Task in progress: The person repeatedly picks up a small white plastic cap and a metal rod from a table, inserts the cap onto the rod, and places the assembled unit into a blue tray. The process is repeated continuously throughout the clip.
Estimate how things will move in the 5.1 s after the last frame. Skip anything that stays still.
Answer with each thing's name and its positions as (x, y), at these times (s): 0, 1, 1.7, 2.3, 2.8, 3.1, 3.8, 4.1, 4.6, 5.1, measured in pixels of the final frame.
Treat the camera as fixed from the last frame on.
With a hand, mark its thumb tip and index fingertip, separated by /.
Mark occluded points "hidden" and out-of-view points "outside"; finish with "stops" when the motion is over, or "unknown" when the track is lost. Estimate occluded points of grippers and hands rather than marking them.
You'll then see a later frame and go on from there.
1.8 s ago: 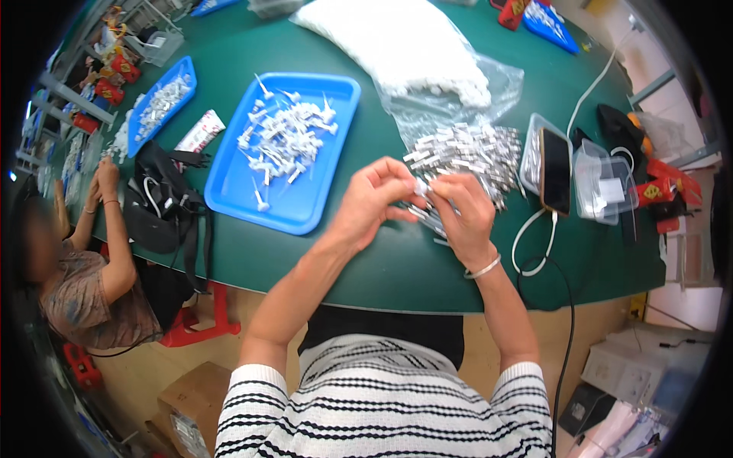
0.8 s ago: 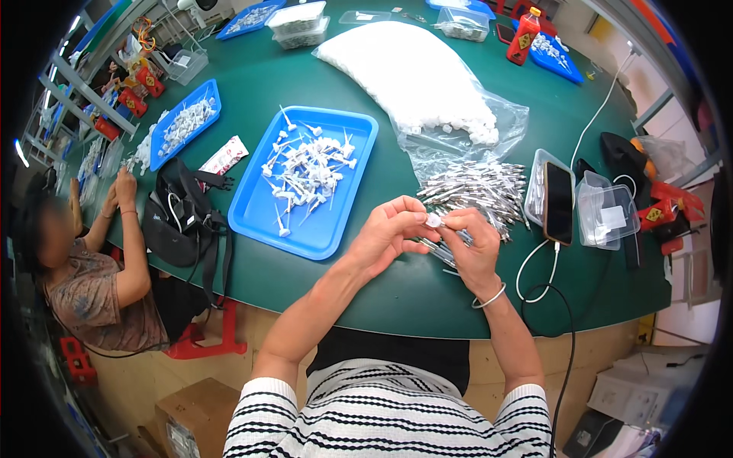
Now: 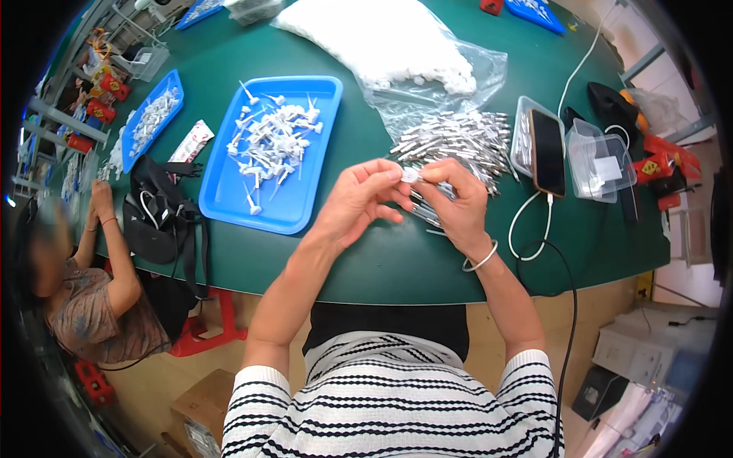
thin metal rod: (438, 232) (438, 232) (438, 232) (438, 232) (443, 232) (443, 236) (494, 161) (497, 114) (487, 120) (481, 138)
left hand: (395, 171)/(405, 175) (397, 174)/(404, 173) (400, 172)/(405, 174) (390, 167)/(388, 167) (287, 140)/(280, 129) (380, 170)/(383, 161) (418, 86)/(421, 83) (418, 85)/(421, 82) (416, 85)/(416, 79) (425, 176)/(425, 169)
right hand: (419, 184)/(425, 179) (414, 189)/(417, 181) (414, 188)/(416, 180) (432, 174)/(438, 150) (468, 242)/(471, 237) (466, 246)/(467, 245) (497, 172)/(497, 158) (494, 133)/(489, 119) (482, 135)/(482, 124) (474, 143)/(475, 134)

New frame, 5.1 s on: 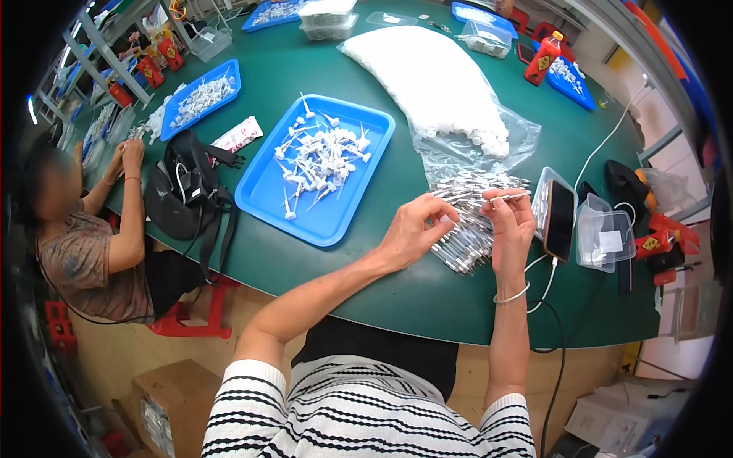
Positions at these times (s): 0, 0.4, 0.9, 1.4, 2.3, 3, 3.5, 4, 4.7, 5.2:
thin metal rod: (505, 197) (500, 198) (498, 199) (502, 199) (474, 205) (475, 207) (473, 209) (470, 211) stops
left hand: (452, 221)/(453, 216) (447, 225)/(452, 215) (444, 224)/(452, 215) (444, 221)/(451, 209) (435, 206)/(444, 195) stops
right hand: (500, 200)/(503, 193) (495, 201)/(497, 194) (494, 200)/(493, 193) (492, 202)/(492, 194) (471, 207)/(469, 202) (470, 208)/(471, 206) (465, 210)/(470, 208) stops

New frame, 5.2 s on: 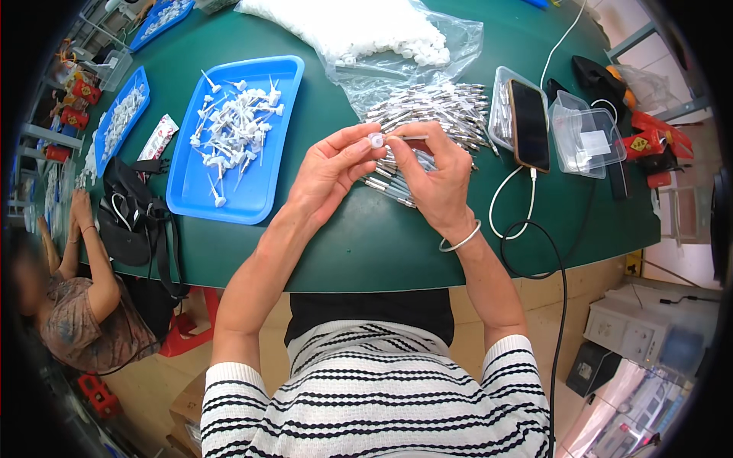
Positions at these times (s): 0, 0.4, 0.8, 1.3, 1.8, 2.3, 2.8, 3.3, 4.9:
thin metal rod: (407, 137) (405, 137) (405, 137) (403, 138) (404, 138) (403, 138) (406, 144) (406, 151) (394, 153)
left hand: (366, 140)/(375, 129) (366, 141)/(376, 128) (365, 142)/(376, 129) (365, 142)/(375, 130) (367, 144)/(377, 132) (370, 144)/(377, 132) (375, 148)/(375, 125) (370, 151)/(374, 135) (379, 155)/(377, 138)
right hand: (394, 142)/(402, 136) (393, 142)/(401, 138) (393, 143)/(402, 138) (390, 145)/(400, 140) (392, 141)/(403, 139) (389, 143)/(396, 141) (395, 150)/(393, 148) stops

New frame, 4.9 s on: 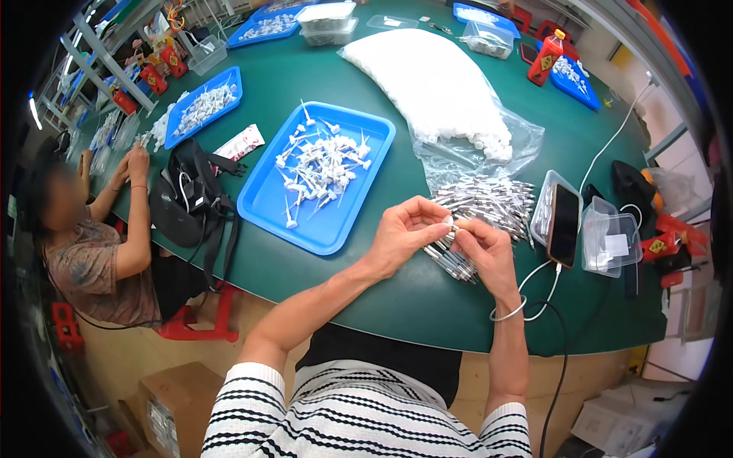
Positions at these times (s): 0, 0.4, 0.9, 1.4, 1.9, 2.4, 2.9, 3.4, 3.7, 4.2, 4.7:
left hand: (446, 227)/(447, 213) (443, 224)/(448, 212) (444, 228)/(451, 216) (440, 225)/(446, 202) (439, 221)/(441, 213) (434, 222)/(435, 219) (442, 222)/(453, 210) (441, 221)/(440, 216) (440, 222)/(440, 228) (436, 211)/(437, 222) (443, 215)/(440, 231)

